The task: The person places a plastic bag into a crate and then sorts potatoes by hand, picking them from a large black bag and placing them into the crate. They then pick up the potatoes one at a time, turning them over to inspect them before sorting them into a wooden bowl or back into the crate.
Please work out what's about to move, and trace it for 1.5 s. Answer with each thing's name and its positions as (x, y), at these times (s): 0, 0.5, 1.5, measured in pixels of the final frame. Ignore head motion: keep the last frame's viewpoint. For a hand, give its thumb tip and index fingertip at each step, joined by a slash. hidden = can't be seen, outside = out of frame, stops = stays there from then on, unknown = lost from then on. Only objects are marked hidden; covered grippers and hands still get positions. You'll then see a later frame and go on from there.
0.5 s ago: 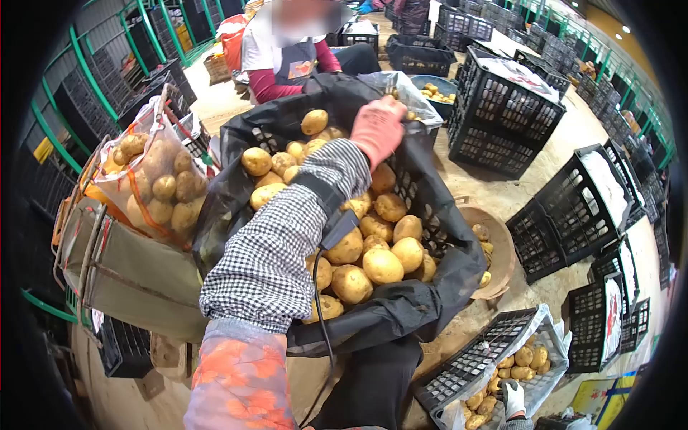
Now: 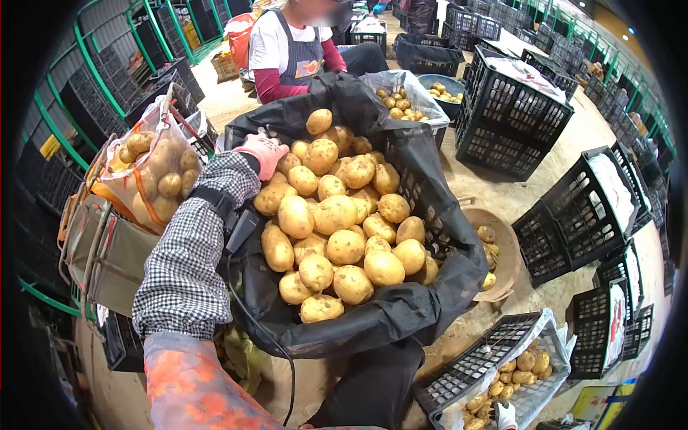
left hand: (263, 173)/(284, 147) (337, 150)/(342, 118) (303, 258)/(318, 221)
right hand: (497, 403)/(497, 403) (492, 411)/(490, 411) (480, 415)/(477, 415)

